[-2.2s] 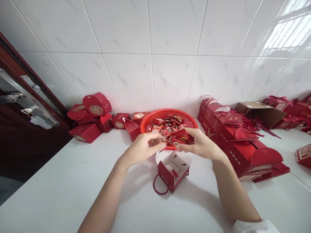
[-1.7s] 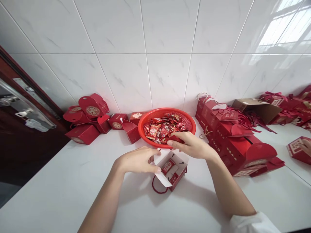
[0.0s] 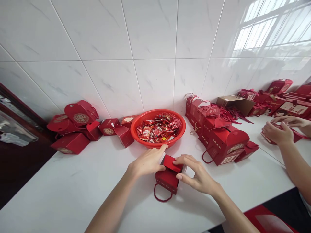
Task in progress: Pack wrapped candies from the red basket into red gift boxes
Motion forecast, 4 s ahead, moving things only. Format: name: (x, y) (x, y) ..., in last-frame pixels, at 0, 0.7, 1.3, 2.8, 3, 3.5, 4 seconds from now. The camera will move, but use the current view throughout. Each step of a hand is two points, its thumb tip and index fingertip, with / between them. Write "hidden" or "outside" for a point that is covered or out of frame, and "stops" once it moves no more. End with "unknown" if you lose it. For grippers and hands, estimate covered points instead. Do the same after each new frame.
red gift box with cord handles: (170, 174) (173, 171) (174, 169) (174, 161) (178, 167) (187, 163) (292, 136)
left hand: (164, 167)/(167, 149) (171, 163)/(176, 143) (168, 161)/(171, 158) (172, 162)/(171, 147) (167, 148)/(169, 139) (172, 171)/(175, 140) (148, 140)/(150, 131)
right hand: (176, 176)/(174, 168) (183, 150)/(176, 153) (182, 169)/(176, 153) (183, 152)/(183, 152) (186, 148)/(184, 146) (202, 145)/(195, 141) outside

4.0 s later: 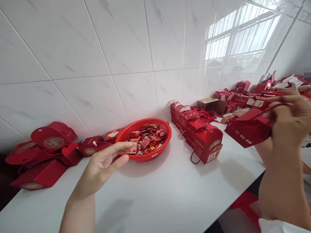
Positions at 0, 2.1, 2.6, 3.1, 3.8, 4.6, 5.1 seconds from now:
red gift box with rounded flaps and gold emblem: (27, 155) hidden (29, 159) (122, 157) (154, 182) (156, 181) (159, 182)
right hand: (273, 102)/(266, 101) (163, 169)/(163, 173) (164, 168)/(164, 174) (148, 143)/(147, 143) (151, 195)/(157, 180) (158, 188)/(155, 174) (170, 177)/(169, 163)

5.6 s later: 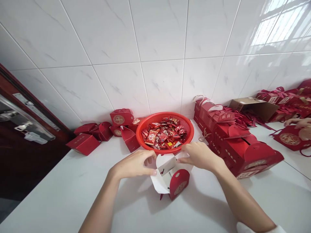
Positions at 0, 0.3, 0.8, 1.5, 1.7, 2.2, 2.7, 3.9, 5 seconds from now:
bunch of red candy packets with white label: hidden hidden hidden (169, 125) (170, 124) (176, 123) (177, 121) (176, 122) (180, 121)
left hand: (156, 172)/(155, 165) (155, 136)/(156, 135) (158, 141)/(160, 130) (168, 128)/(169, 123) (168, 127)/(170, 122) (157, 128)/(160, 126) (162, 131)/(159, 131) (171, 128)/(171, 128) (165, 135)/(163, 134)
right hand: (180, 159)/(185, 156) (173, 128)/(174, 131) (170, 129)/(169, 130) (167, 129)/(168, 126) (169, 128)/(171, 125) (176, 126)/(179, 124) (176, 125)/(177, 124) (171, 124)/(174, 124) (175, 121)/(178, 121)

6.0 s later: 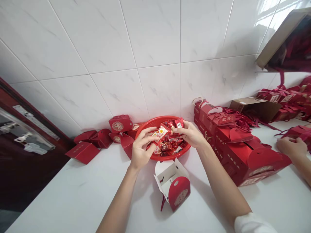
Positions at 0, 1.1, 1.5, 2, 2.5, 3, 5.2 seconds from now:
red gift box with rounded flaps and gold emblem: (173, 185) (173, 185) (173, 185) (173, 185) (173, 185) (173, 185) (170, 191)
bunch of red candy packets with white label: (178, 125) (175, 135) (176, 134) (179, 133) (176, 135) (176, 136) (172, 147)
white, red and yellow wrapped candy: (160, 133) (155, 145) (158, 146) (161, 146) (158, 150) (160, 151) (169, 170)
left hand: (157, 141)/(161, 139) (160, 145)/(152, 137) (155, 143)/(152, 136) (161, 149)/(160, 140) (161, 148)/(161, 142) (160, 148)/(160, 143) (159, 186)/(162, 180)
right hand: (172, 130)/(171, 126) (167, 143)/(166, 137) (167, 141)/(167, 135) (171, 140)/(171, 136) (168, 144)/(171, 141) (168, 145)/(170, 142) (165, 154)/(165, 159)

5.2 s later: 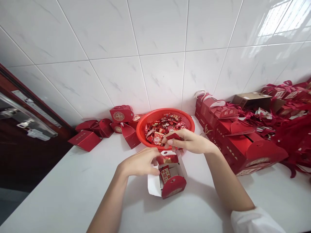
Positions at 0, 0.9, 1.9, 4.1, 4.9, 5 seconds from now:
red gift box with rounded flaps and gold emblem: (169, 177) (166, 169) (159, 170) (172, 178) stops
bunch of red candy packets with white label: (173, 137) (165, 164) hidden hidden hidden hidden
left hand: (158, 173)/(162, 167) (157, 162)/(166, 154) (158, 167)/(159, 159) (173, 168)/(164, 164) (159, 170)/(170, 155) (159, 165)/(167, 152)
right hand: (166, 142)/(165, 148) (177, 152)/(182, 150) (165, 180)/(166, 180) (177, 169)/(181, 168) (179, 175)/(175, 171) (179, 176)/(176, 173)

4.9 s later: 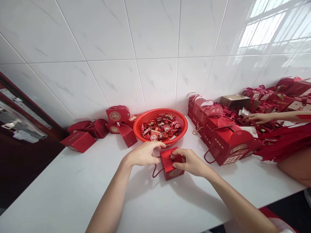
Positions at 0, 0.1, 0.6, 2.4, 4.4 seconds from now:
left hand: (157, 161)/(167, 148) (157, 156)/(164, 145) (169, 150)/(172, 134) (164, 136)/(164, 139) (98, 124)/(94, 120)
right hand: (175, 165)/(172, 162) (175, 166)/(173, 163) (170, 150)/(173, 154) (204, 96)/(206, 92) (169, 167)/(156, 161)

